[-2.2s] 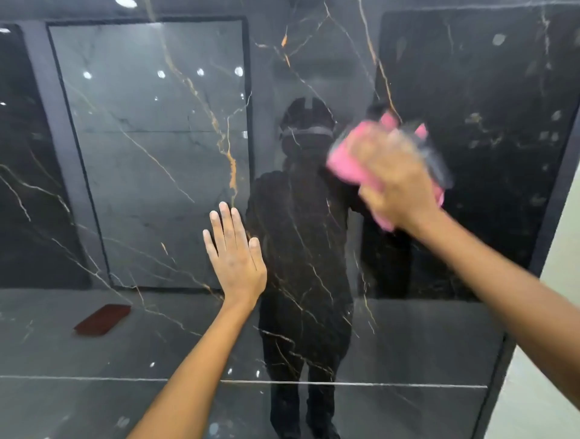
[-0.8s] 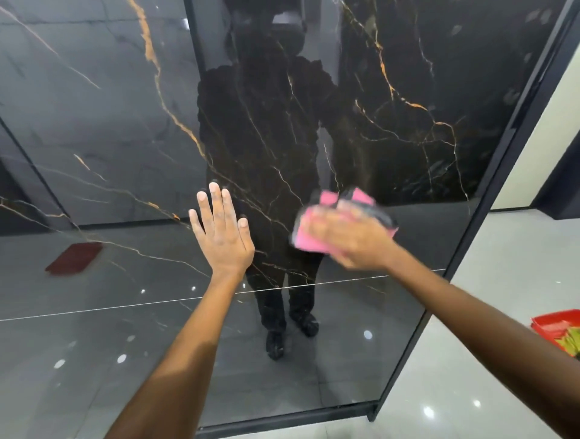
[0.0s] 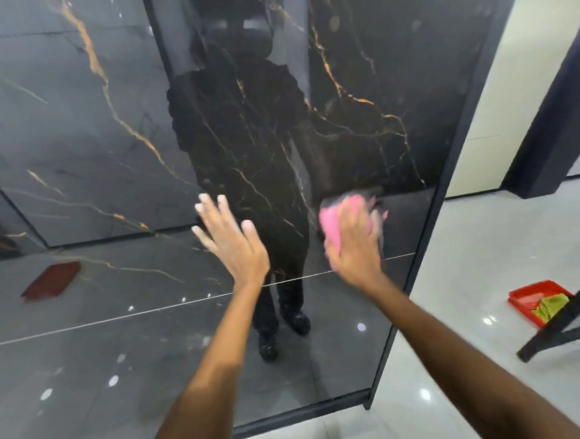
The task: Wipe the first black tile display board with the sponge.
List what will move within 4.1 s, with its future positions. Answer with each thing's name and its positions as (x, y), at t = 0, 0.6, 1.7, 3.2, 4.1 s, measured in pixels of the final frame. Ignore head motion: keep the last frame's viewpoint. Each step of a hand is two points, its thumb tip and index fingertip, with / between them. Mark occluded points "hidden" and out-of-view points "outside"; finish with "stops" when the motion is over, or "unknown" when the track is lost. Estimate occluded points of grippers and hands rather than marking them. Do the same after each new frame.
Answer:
pink and gray cleaning cloth: (350, 226) (397, 250) (330, 211) (341, 19) outside
left hand: (249, 218)/(224, 192) (276, 217)/(257, 192) (223, 167)/(199, 135) outside outside
right hand: (333, 246)/(339, 210) (380, 243)/(404, 227) (321, 232)/(295, 211) (345, 79)/(310, 41) outside

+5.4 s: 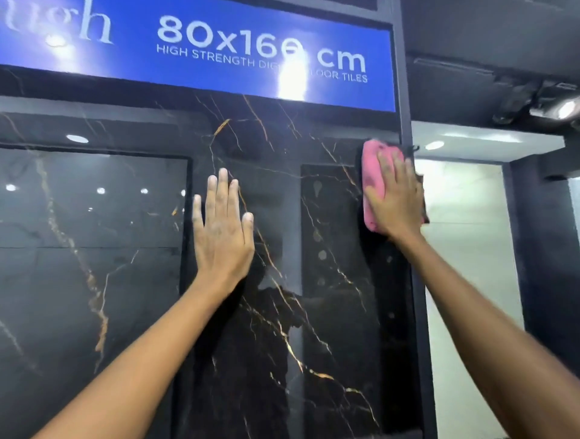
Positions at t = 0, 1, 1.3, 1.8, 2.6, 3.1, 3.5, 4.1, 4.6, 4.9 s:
pink and gray cleaning cloth: (388, 186) (362, 331) (380, 394) (333, 369) outside outside outside outside outside outside
left hand: (245, 219)/(229, 185) (262, 331)/(244, 297) (260, 330)/(243, 297) outside/(178, 424) outside/(182, 429) outside outside outside outside outside
right hand: (367, 196)/(384, 162) (358, 345)/(346, 299) (359, 420)/(364, 363) (314, 414)/(306, 363) outside/(299, 415) outside outside outside outside outside

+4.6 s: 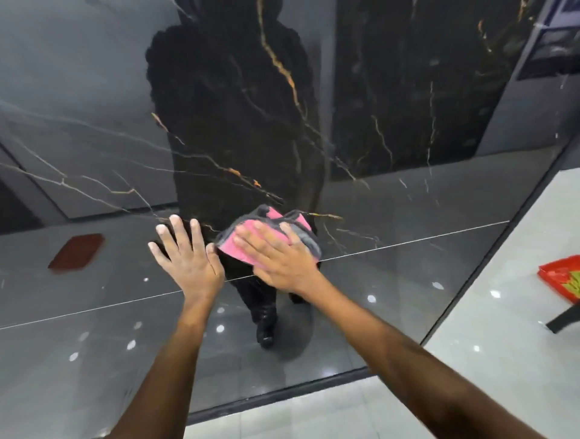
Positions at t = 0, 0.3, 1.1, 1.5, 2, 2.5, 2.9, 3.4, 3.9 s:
pink and gray cleaning cloth: (267, 238) (340, 222) (169, 247) (56, 252) (6, 274) outside outside outside outside
left hand: (206, 236)/(189, 210) (198, 241)/(184, 219) (63, 266)/(40, 242) (8, 291)/outside outside outside outside outside outside
right hand: (272, 249)/(253, 218) (320, 218)/(348, 190) (165, 255)/(142, 228) (59, 267)/(5, 236) (26, 280)/outside (3, 294)/outside outside outside outside

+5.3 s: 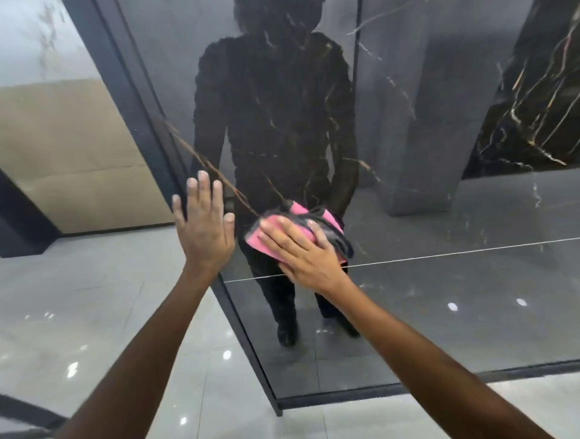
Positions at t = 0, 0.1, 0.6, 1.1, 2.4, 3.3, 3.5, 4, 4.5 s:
pink and gray cleaning cloth: (297, 235) (328, 229) (333, 201) (335, 227) (323, 278) (274, 297) (286, 330) (318, 336) (316, 346)
left hand: (225, 204)/(207, 174) (225, 206)/(209, 177) (207, 220)/(204, 191) (225, 253)/(211, 226) (239, 274)/(238, 249) (233, 274)/(234, 250) (246, 291)/(243, 271) (258, 300)/(259, 286) (257, 301)/(257, 287)
right hand: (283, 248)/(266, 220) (327, 238)/(324, 205) (308, 201)/(323, 167) (307, 247)/(294, 223) (302, 279)/(296, 259) (263, 316)/(240, 306) (285, 337)/(264, 336) (311, 342)/(289, 342) (311, 344)/(291, 343)

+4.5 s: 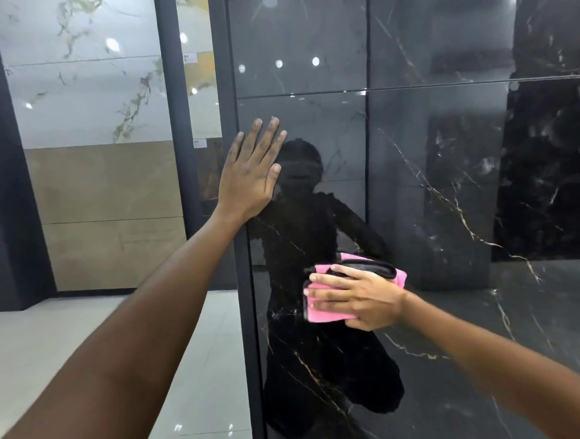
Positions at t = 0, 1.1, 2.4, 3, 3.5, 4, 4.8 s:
pink and gray cleaning cloth: (352, 290) (361, 267) (330, 358) (366, 375) (351, 383) (330, 402) (344, 388)
left hand: (273, 162)/(277, 129) (267, 237)/(271, 206) (265, 236)/(271, 207) (280, 304)/(276, 275) (279, 306)/(276, 277) (279, 306)/(276, 278) (290, 357)/(290, 330)
right hand: (343, 294)/(312, 279) (352, 278)/(328, 255) (334, 378)/(302, 373) (364, 383)/(330, 359) (344, 393)/(313, 375) (330, 406)/(300, 395) (334, 415)/(311, 403)

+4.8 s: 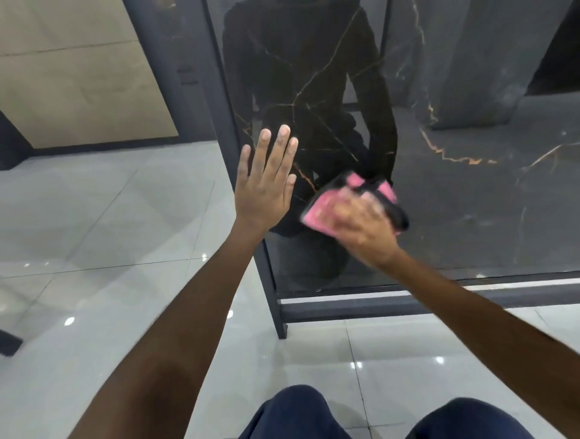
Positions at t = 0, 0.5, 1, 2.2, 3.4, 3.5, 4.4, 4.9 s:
pink and gray cleaning cloth: (352, 206) (315, 259) (305, 285) (384, 72) outside outside outside outside
left hand: (288, 171)/(287, 137) (288, 190)/(286, 157) (287, 196)/(284, 166) outside outside outside outside outside
right hand: (338, 231)/(313, 221) (313, 265)/(282, 262) (308, 293)/(276, 298) (375, 115)/(338, 63) outside outside outside outside

